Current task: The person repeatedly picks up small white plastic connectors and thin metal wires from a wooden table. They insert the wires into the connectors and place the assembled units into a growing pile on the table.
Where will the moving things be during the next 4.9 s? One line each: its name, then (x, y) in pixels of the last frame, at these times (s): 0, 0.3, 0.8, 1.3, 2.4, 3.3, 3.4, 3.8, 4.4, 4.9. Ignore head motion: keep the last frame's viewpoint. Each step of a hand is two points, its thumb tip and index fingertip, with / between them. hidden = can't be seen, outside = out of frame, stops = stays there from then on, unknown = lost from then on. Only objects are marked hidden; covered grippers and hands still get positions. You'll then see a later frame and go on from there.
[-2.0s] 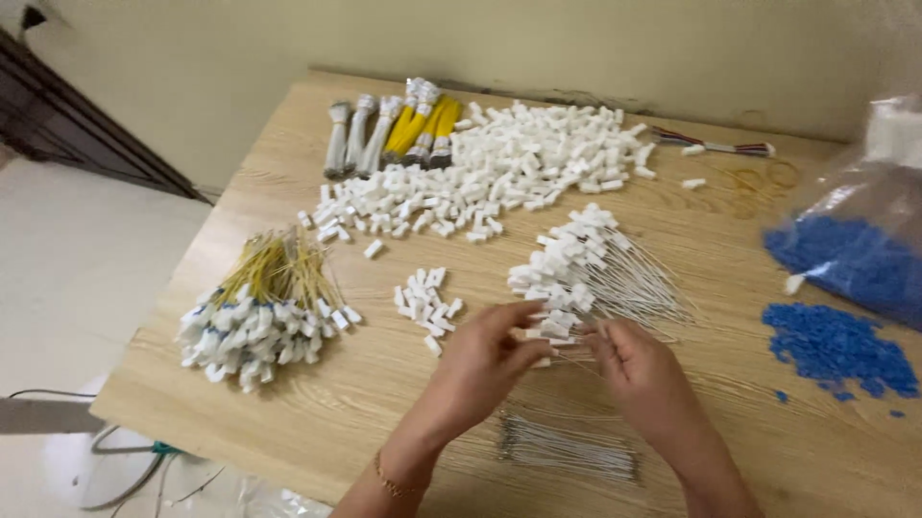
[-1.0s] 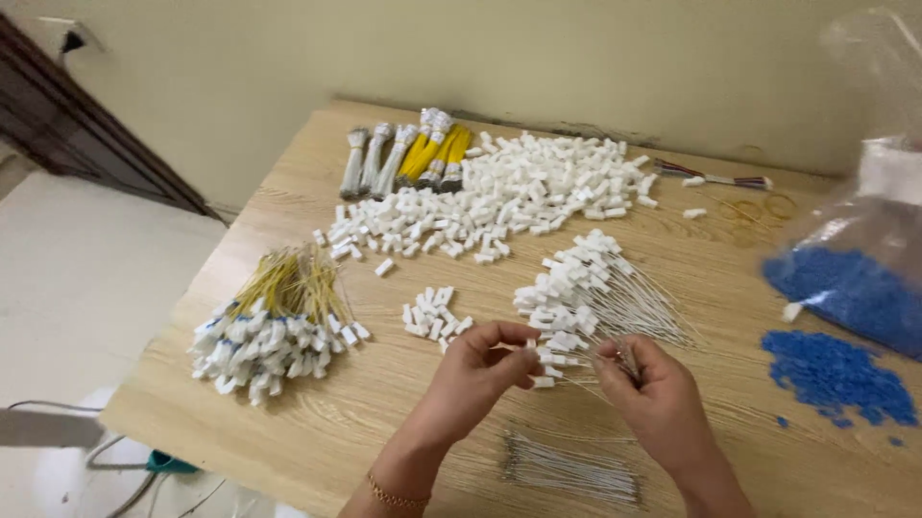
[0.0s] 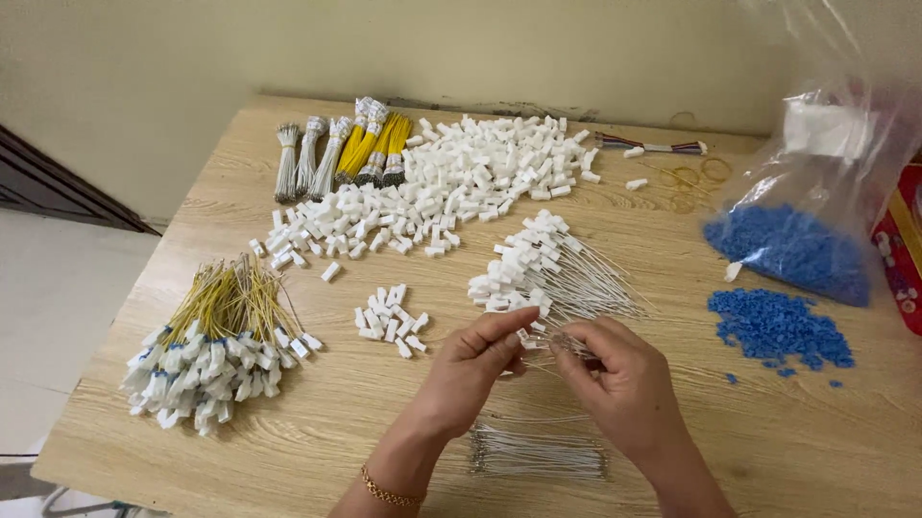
white plastic connector: (416, 344) (416, 344) (416, 344) (416, 344) (416, 344) (525, 337) (523, 340) (517, 345) (523, 344) (525, 343)
left hand: (517, 340)/(535, 316) (516, 341)/(525, 326) (514, 341)/(525, 331) (515, 338)/(529, 330) (419, 357)/(412, 334) (508, 327)/(532, 329) (506, 325)/(533, 332) (498, 325)/(526, 339) (499, 321)/(525, 333) (504, 321)/(523, 330)
right hand: (557, 352)/(558, 335) (559, 360)/(560, 337) (561, 361)/(562, 338) (563, 358)/(565, 340) (562, 332)/(570, 317) (559, 361)/(555, 353) (560, 360)/(557, 354) (559, 362)/(559, 348) stops

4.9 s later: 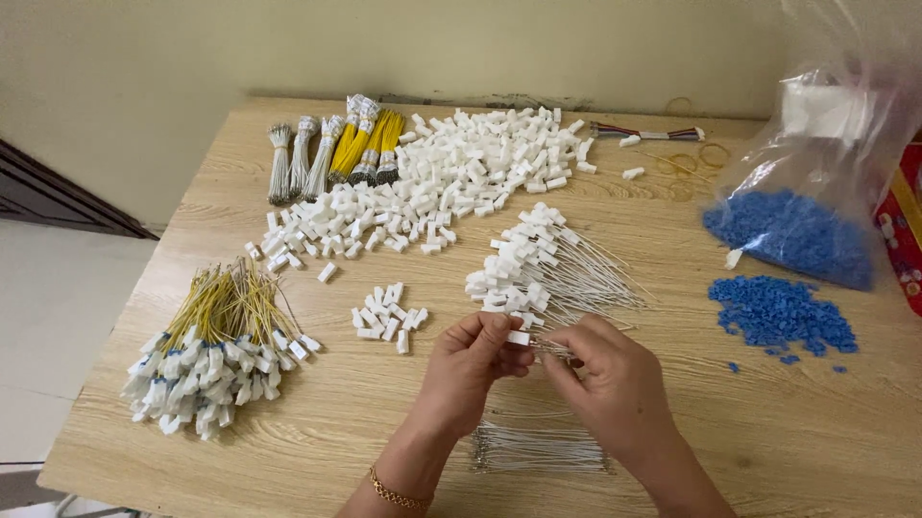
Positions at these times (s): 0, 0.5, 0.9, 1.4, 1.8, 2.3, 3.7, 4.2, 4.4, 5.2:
bunch of thin white wires: (563, 351) (562, 344) (551, 343) (561, 320) (573, 334) (569, 341) (571, 341) (563, 340) (558, 338) (574, 335)
white plastic connector: hidden hidden hidden hidden (473, 307) (535, 334) (525, 330) (534, 333) (527, 331) hidden
white plastic connector: hidden hidden hidden hidden hidden (402, 340) (402, 340) (402, 340) (402, 340) (468, 338)
left hand: (498, 317)/(517, 326) (500, 314)/(521, 324) (505, 319)/(520, 327) (423, 322)/(419, 314) (471, 313)/(468, 301) (531, 334)/(541, 329) (508, 316)/(521, 316) (515, 321)/(522, 323) (508, 321)/(514, 324) (473, 350)/(474, 336)
right hand: (546, 358)/(547, 339) (550, 356)/(552, 345) (543, 354)/(546, 336) (554, 324)/(552, 316) (557, 338)/(556, 335) (550, 343)/(542, 341) (553, 345)/(553, 334) (548, 347)/(558, 338) (542, 345)/(548, 341) (554, 342)/(552, 339)

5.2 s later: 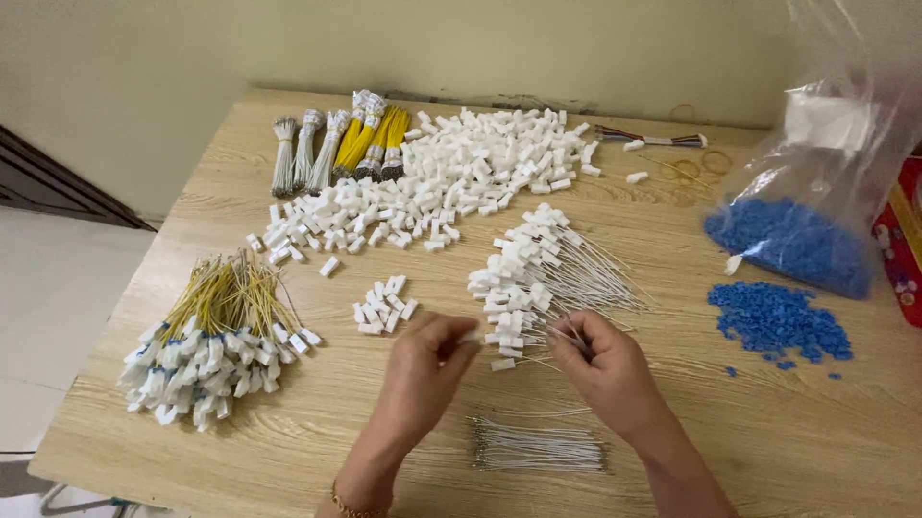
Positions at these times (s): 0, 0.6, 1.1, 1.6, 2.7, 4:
bunch of thin white wires: (575, 337) (580, 335) (567, 339) (566, 338) (556, 328) (568, 340)
white plastic connector: (470, 337) (537, 335) (522, 334) (526, 336) hidden hidden
left hand: (474, 349)/(475, 335) (533, 338)/(537, 333) (522, 338)/(522, 320) (521, 336)/(520, 320) (421, 312)/(412, 290) (510, 310)/(520, 292)
right hand: (555, 344)/(553, 341) (555, 346)/(556, 333) (551, 347)/(554, 339) (554, 346)/(556, 344) (558, 332)/(551, 319) (549, 346)/(554, 342)

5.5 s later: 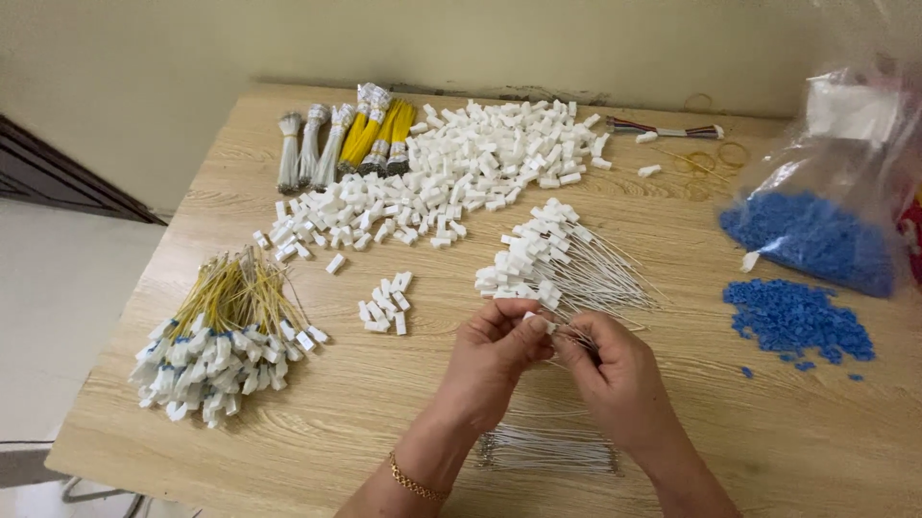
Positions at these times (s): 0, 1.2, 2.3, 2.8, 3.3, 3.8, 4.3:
left hand: (535, 323)/(537, 311) (445, 283)/(441, 274) (531, 332)/(535, 314) (534, 331)/(548, 315) (530, 325)/(542, 313) stops

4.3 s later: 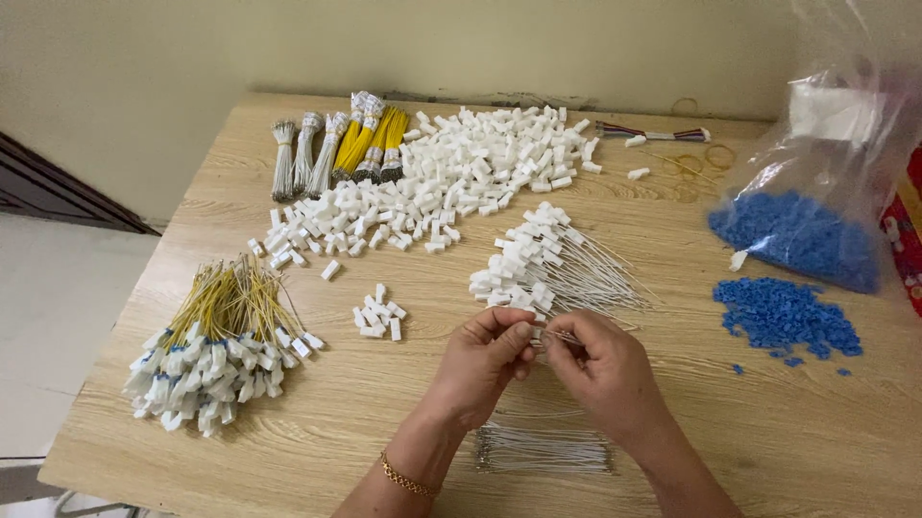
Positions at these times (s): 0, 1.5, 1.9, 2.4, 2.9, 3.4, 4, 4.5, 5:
bunch of thin white wires: (565, 337) (588, 331) (585, 332) (580, 338) (580, 343) (579, 341) (571, 338) (559, 321) (590, 327)
white plastic connector: hidden (511, 319) (512, 311) (525, 319) (524, 320) (523, 322) (526, 327) (533, 359) (540, 392)
left hand: (524, 327)/(530, 321) (520, 325)/(523, 295) (512, 312)/(526, 295) (519, 317)/(525, 304) (518, 318)/(525, 306) (521, 323)/(523, 310) (534, 328)/(535, 319) (430, 305)/(417, 277) (395, 303)/(388, 294)
right hand: (550, 343)/(553, 333) (564, 335)/(558, 325) (559, 340)/(553, 335) (559, 343)/(562, 326) (560, 345)/(563, 330) (552, 346)/(551, 329) (557, 343)/(562, 330) (564, 323)/(560, 313) (578, 326)/(575, 317)

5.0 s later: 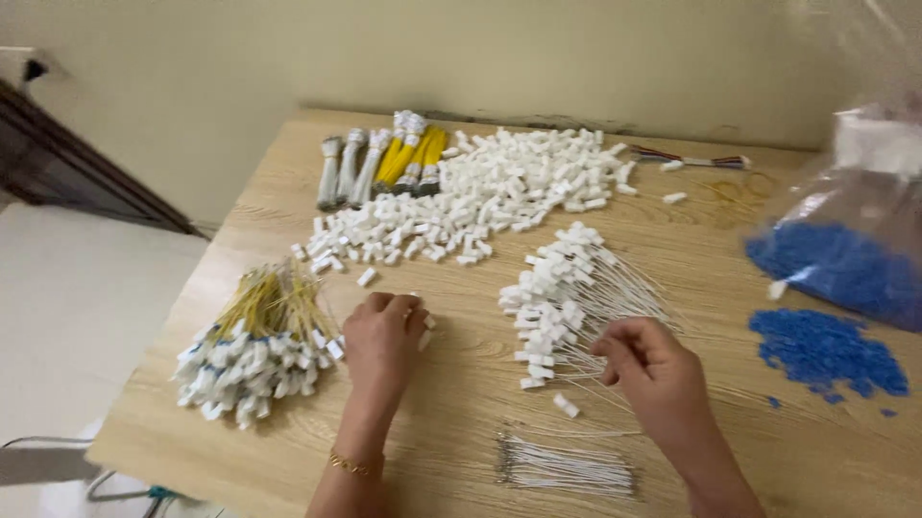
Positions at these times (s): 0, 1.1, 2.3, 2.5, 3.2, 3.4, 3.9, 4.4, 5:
bunch of thin white wires: (619, 348) (605, 369) (603, 361) (604, 341) hidden hidden hidden hidden hidden
white plastic connector: (566, 406) (566, 406) (566, 406) (566, 406) (560, 387) hidden hidden hidden hidden
white plastic connector: hidden (562, 351) (571, 342) (579, 329) hidden hidden hidden hidden hidden
left hand: (426, 312)/(419, 302) (550, 341)/(558, 341) (560, 334)/(565, 332) (567, 320)/(571, 319) (457, 331)/(444, 310) (442, 327)/(429, 314) (443, 328)/(445, 320) (532, 341)/(546, 321) (537, 336)/(547, 332)
right hand: (607, 346)/(604, 337) (588, 371)/(590, 357) (585, 360)/(592, 355) (593, 344)/(593, 335) (559, 397)/(575, 389) (581, 340)/(596, 328) (587, 365)/(583, 352) (580, 371)/(580, 359) (578, 377)/(589, 368)

